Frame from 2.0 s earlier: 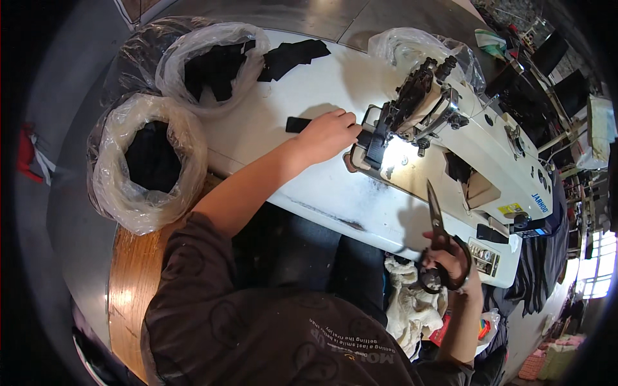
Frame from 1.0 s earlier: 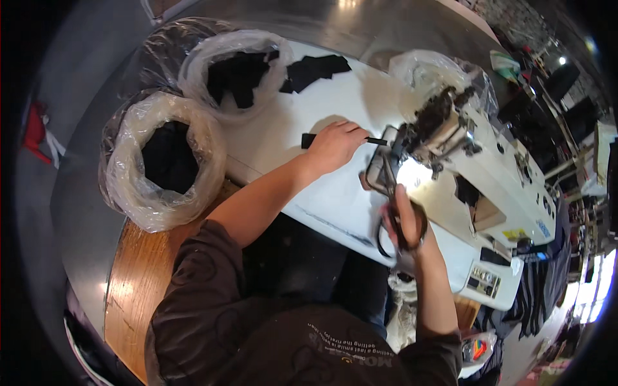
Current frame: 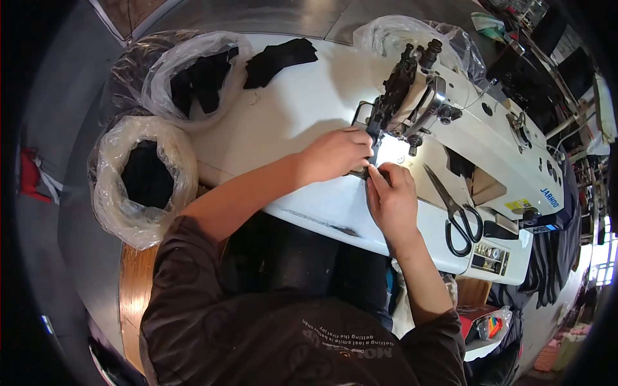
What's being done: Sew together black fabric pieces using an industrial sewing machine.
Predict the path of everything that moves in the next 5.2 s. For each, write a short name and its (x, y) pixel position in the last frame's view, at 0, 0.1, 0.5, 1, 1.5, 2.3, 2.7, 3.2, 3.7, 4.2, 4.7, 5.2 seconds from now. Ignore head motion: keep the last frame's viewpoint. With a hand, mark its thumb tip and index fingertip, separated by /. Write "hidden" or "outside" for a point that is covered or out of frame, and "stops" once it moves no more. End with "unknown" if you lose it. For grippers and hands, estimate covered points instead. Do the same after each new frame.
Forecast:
black fabric strip: (374, 133) (371, 134) (367, 131) (368, 128) (368, 128) (368, 129) (367, 128) (366, 121) (368, 114) (329, 137) (333, 129) (329, 119)
left hand: (363, 159)/(367, 153) (359, 162)/(362, 157) (357, 161)/(362, 157) (365, 154)/(360, 150) (355, 157)/(363, 152) (347, 166)/(359, 158) (349, 166)/(355, 159) (348, 162)/(365, 150) (355, 151)/(365, 142) (353, 163)/(365, 156) (355, 161)/(367, 150) (352, 148)/(369, 137)
right hand: (372, 182)/(372, 167) (371, 180)/(371, 168) (374, 169)/(376, 162) (378, 173)/(376, 162) (377, 173)/(374, 160) (383, 173)/(378, 157) (382, 178)/(375, 161) (382, 173)/(374, 156) (382, 169)/(378, 153) (382, 169)/(376, 153) (384, 169)/(376, 155) (387, 166)/(382, 156)

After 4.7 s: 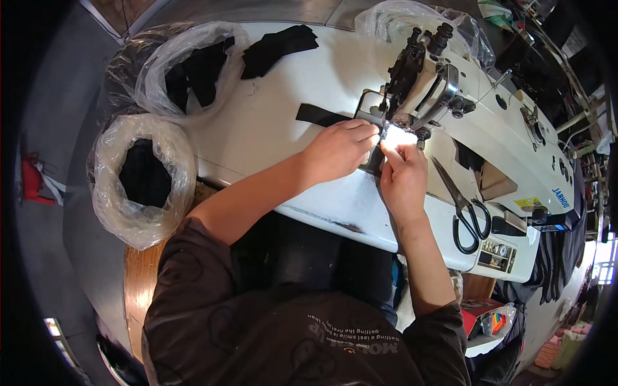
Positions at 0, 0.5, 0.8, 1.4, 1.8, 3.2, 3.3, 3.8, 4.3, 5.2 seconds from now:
black fabric strip: (335, 121) (335, 108) (349, 177) (366, 158) (362, 154) (375, 133) (375, 132) (375, 130) (374, 125) (377, 115)
small black fabric piece: hidden hidden hidden hidden hidden hidden (278, 123) (375, 156) (376, 150) (378, 142)
left hand: (361, 151)/(373, 140) (357, 137)/(375, 126) (352, 158)/(363, 149) (362, 169)/(371, 139) (343, 169)/(343, 159) (164, 136)/(163, 125) (263, 139)/(269, 125) (360, 160)/(367, 156) (361, 161)/(368, 156) (365, 155)/(370, 148)
right hand: (390, 160)/(382, 145) (394, 157)/(389, 146) (381, 158)/(386, 146) (376, 168)/(386, 149) (381, 163)/(385, 148) (379, 155)/(383, 143) (379, 156)/(384, 143) (387, 158)/(388, 145) (381, 159)/(384, 145) (379, 159)/(383, 147)

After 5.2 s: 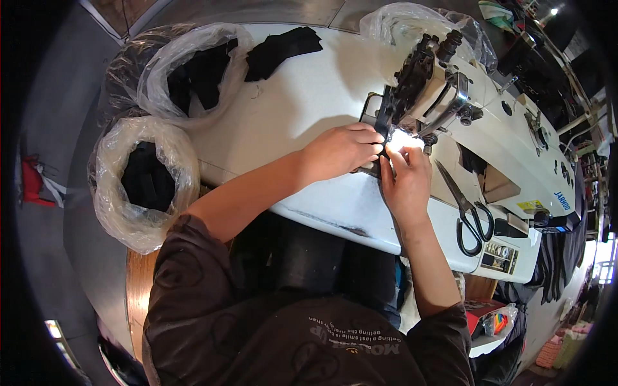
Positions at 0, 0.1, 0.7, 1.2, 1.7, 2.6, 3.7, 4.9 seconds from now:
black fabric strip: hidden hidden hidden hidden (361, 164) (400, 176) (390, 173) (387, 161)
small black fabric patch: hidden hidden hidden hidden hidden hidden (463, 158) (382, 164)
left hand: (370, 157)/(375, 150) (370, 152)/(375, 145) (354, 126)/(357, 120) (223, 111)/(222, 108) (337, 144)/(341, 136) (388, 189)/(397, 171) (447, 172)/(454, 161) (360, 174)/(368, 159)
right hand: (384, 161)/(387, 149) (386, 162)/(387, 148) (399, 162)/(400, 151) (395, 157)/(396, 147) (361, 181)/(368, 159) (471, 168)/(470, 149) (464, 161)/(457, 155) (393, 180)/(389, 164)

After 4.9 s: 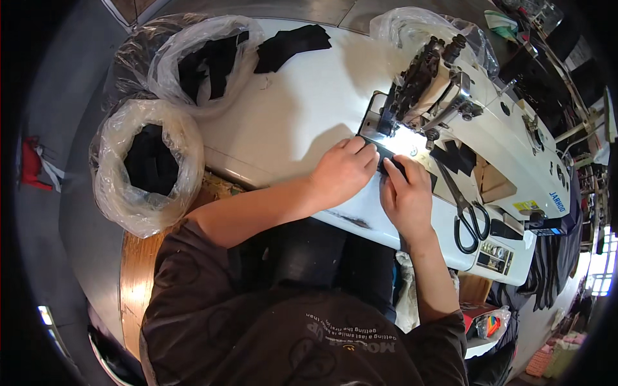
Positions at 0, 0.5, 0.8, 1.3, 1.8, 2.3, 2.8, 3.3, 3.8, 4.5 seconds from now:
black fabric strip: (388, 116) (388, 116) (388, 116) (388, 116) (388, 116) (388, 116) (388, 116) (388, 116) (388, 116) (381, 91)
black fabric strip: (388, 158) (385, 154) (385, 154) (387, 153) (389, 153) (391, 142) (398, 129) (396, 127) (382, 140) (383, 130)
small black fabric patch: (383, 160) (385, 157) (384, 157) (384, 157) (385, 155) (388, 144) hidden hidden hidden hidden
left hand: (362, 169)/(370, 155) (365, 176)/(373, 158) (364, 176)/(372, 157) (366, 174)/(371, 162) (359, 168)/(376, 156) (364, 157)/(375, 148) (370, 144)/(379, 136) (367, 143)/(381, 132) (364, 152)/(371, 144) (369, 124)/(376, 106)
right hand: (394, 176)/(390, 160) (397, 176)/(392, 158) (395, 176)/(391, 157) (395, 177)/(392, 157) (393, 176)/(392, 159) (394, 166)/(394, 147) (401, 158)/(414, 139) (433, 161)/(445, 150) (388, 172)/(386, 159) (469, 233)/(474, 206)

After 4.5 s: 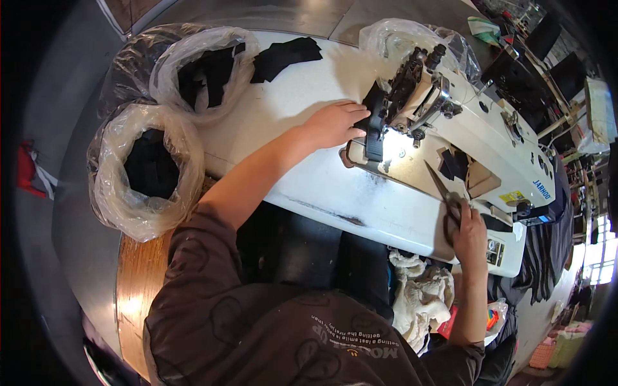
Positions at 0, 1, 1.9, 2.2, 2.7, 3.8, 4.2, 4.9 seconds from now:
large black-handled scissors: (450, 201) (415, 203) (449, 202) stops
black fabric strip: (373, 98) (293, 52) hidden hidden hidden hidden hidden hidden
black fabric strip: (375, 141) (375, 141) (377, 122) (379, 123) (378, 123) (380, 124) (378, 123) (380, 115)
left hand: (362, 130)/(368, 114) (308, 67)/(315, 55) (366, 157)/(370, 149) (370, 158)/(370, 155) (373, 154)/(367, 151) (368, 157)/(372, 151) (356, 158)/(369, 151) (362, 142)/(368, 138)
right hand: (460, 229)/(463, 204) (407, 215)/(417, 204) (382, 171)/(382, 161) (378, 160)/(381, 157) (387, 156)/(388, 157) (390, 170)/(383, 156) (389, 170)/(381, 156) (390, 165)/(384, 146)

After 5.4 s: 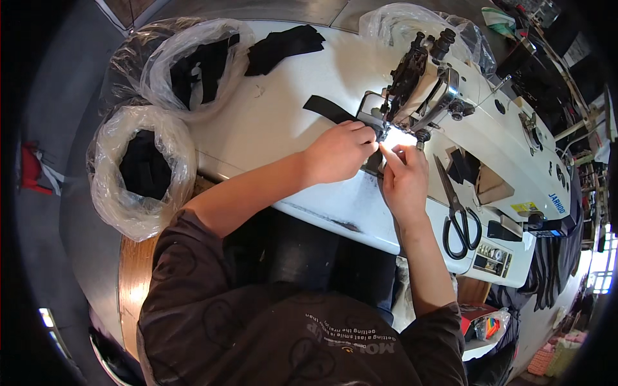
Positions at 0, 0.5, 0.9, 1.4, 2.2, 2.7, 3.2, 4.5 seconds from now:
black fabric strip: (340, 115) (339, 112) (341, 111) (359, 180) (380, 150) (367, 133) (375, 133) (378, 126)
small black fabric piece: hidden hidden hidden hidden hidden hidden (314, 127) (377, 154)
left hand: (359, 154)/(372, 148) (359, 148)/(377, 136) (360, 143)/(377, 130) (359, 167)/(366, 153) (332, 174)/(331, 167) (145, 182)/(146, 179) (292, 135)/(303, 124) (365, 166)/(370, 158)
right hand: (391, 165)/(383, 148) (391, 165)/(384, 146) (394, 162)/(389, 146) (379, 164)/(386, 148) (389, 164)/(395, 148) (376, 158)/(383, 145) (378, 158)/(386, 145) (380, 162)/(383, 149)

